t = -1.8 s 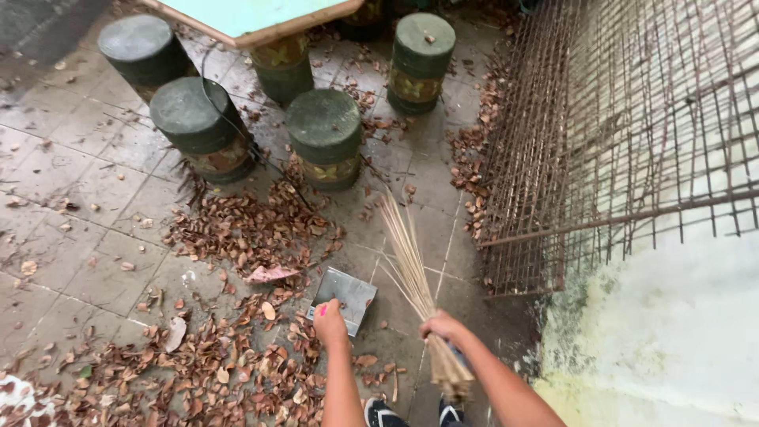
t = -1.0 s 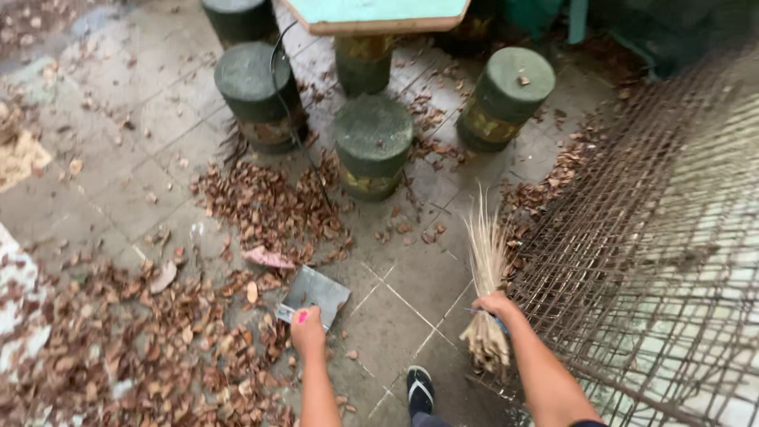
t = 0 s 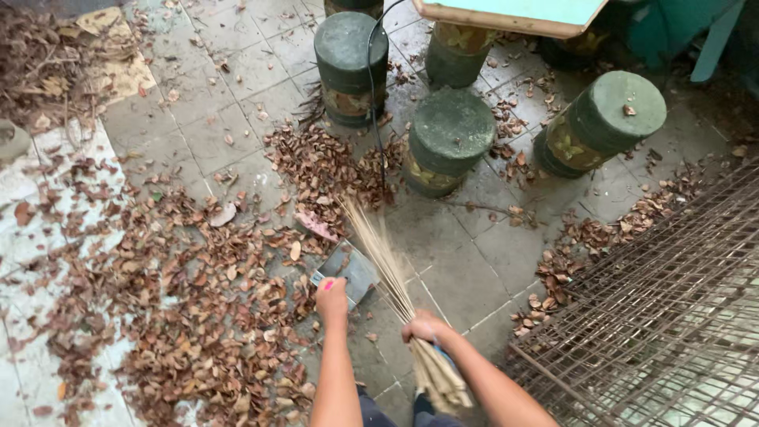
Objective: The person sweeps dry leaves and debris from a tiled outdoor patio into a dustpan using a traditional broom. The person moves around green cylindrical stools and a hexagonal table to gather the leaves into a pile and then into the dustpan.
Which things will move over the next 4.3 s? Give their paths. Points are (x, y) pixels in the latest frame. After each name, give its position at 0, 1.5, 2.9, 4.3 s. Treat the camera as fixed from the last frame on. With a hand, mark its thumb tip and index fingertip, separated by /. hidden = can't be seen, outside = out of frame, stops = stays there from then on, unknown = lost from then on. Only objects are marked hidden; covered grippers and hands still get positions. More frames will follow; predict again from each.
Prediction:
straw stick broom: (401, 306) (389, 205) (321, 249) (323, 180)
metal dustpan with pink-tipped handle: (346, 273) (288, 198) (245, 206) (264, 177)
left hand: (339, 283)/(337, 286) (287, 234)/(285, 238) (246, 221)/(245, 224) (277, 207)/(276, 212)
right hand: (407, 337)/(410, 332) (374, 231)/(385, 220) (315, 269)/(325, 258) (344, 201)/(337, 190)

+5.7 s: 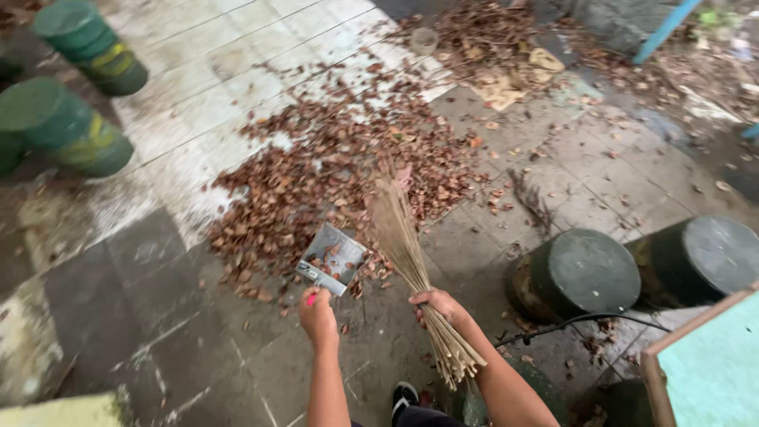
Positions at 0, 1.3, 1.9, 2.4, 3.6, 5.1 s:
straw stick broom: (417, 279) (374, 373) (377, 357) (370, 337) (349, 353) (234, 286)
metal dustpan with pink-tipped handle: (332, 260) (288, 339) (248, 381) (266, 407) (266, 417) (174, 297)
left hand: (324, 295)/(321, 293) (241, 408)/(240, 403) outside outside outside (168, 312)/(169, 314)
right hand: (411, 303)/(417, 303) (378, 387)/(383, 391) (374, 391)/(379, 364) (368, 386)/(377, 358) (342, 375)/(345, 378) (243, 298)/(246, 300)

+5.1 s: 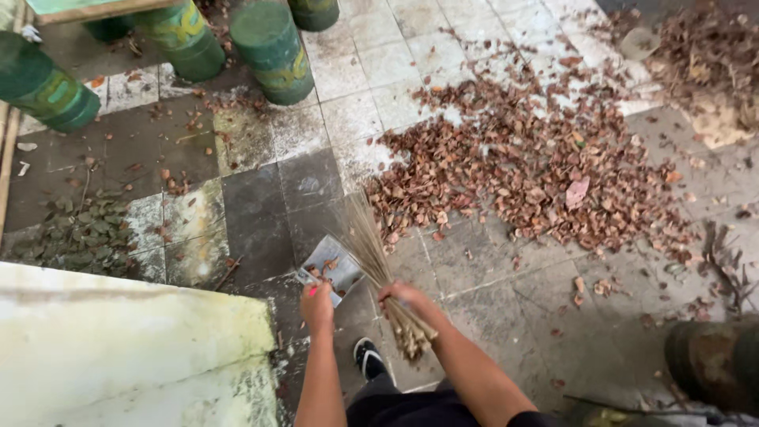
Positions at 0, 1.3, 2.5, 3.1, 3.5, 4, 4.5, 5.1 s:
straw stick broom: (379, 279) (354, 259) (421, 217) (419, 238) (474, 225) (341, 201) (405, 186) (353, 178)
metal dustpan with pink-tipped handle: (331, 270) (294, 255) (316, 220) (353, 207) (338, 207) (289, 181) (285, 168) (290, 161)
left hand: (325, 284)/(322, 283) (287, 277)/(285, 276) (314, 246)/(310, 245) (327, 234)/(326, 232) (318, 229)/(316, 228) (278, 202)/(276, 203) (269, 192)/(268, 192) (272, 182)/(270, 183)
right hand: (384, 294)/(386, 297) (351, 265)/(352, 269) (417, 227)/(420, 231) (413, 250)/(413, 254) (440, 243)/(439, 244) (342, 209)/(342, 208) (378, 215)/(400, 200) (341, 198)/(349, 191)

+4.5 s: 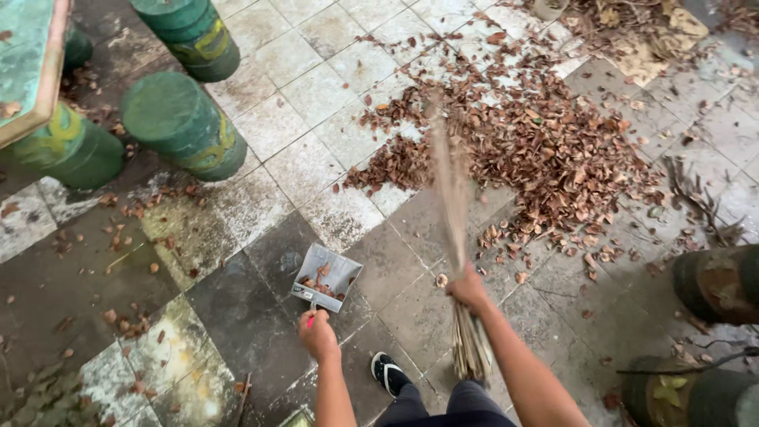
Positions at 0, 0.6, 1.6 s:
straw stick broom: (457, 243) (405, 259) (529, 192)
metal dustpan with pink-tipped handle: (326, 278) (328, 268) (374, 201)
left hand: (323, 314)/(321, 313) (321, 302)/(318, 301) (353, 245)/(350, 245)
right hand: (445, 286)/(456, 259) (405, 287)/(407, 275) (516, 215)/(525, 204)

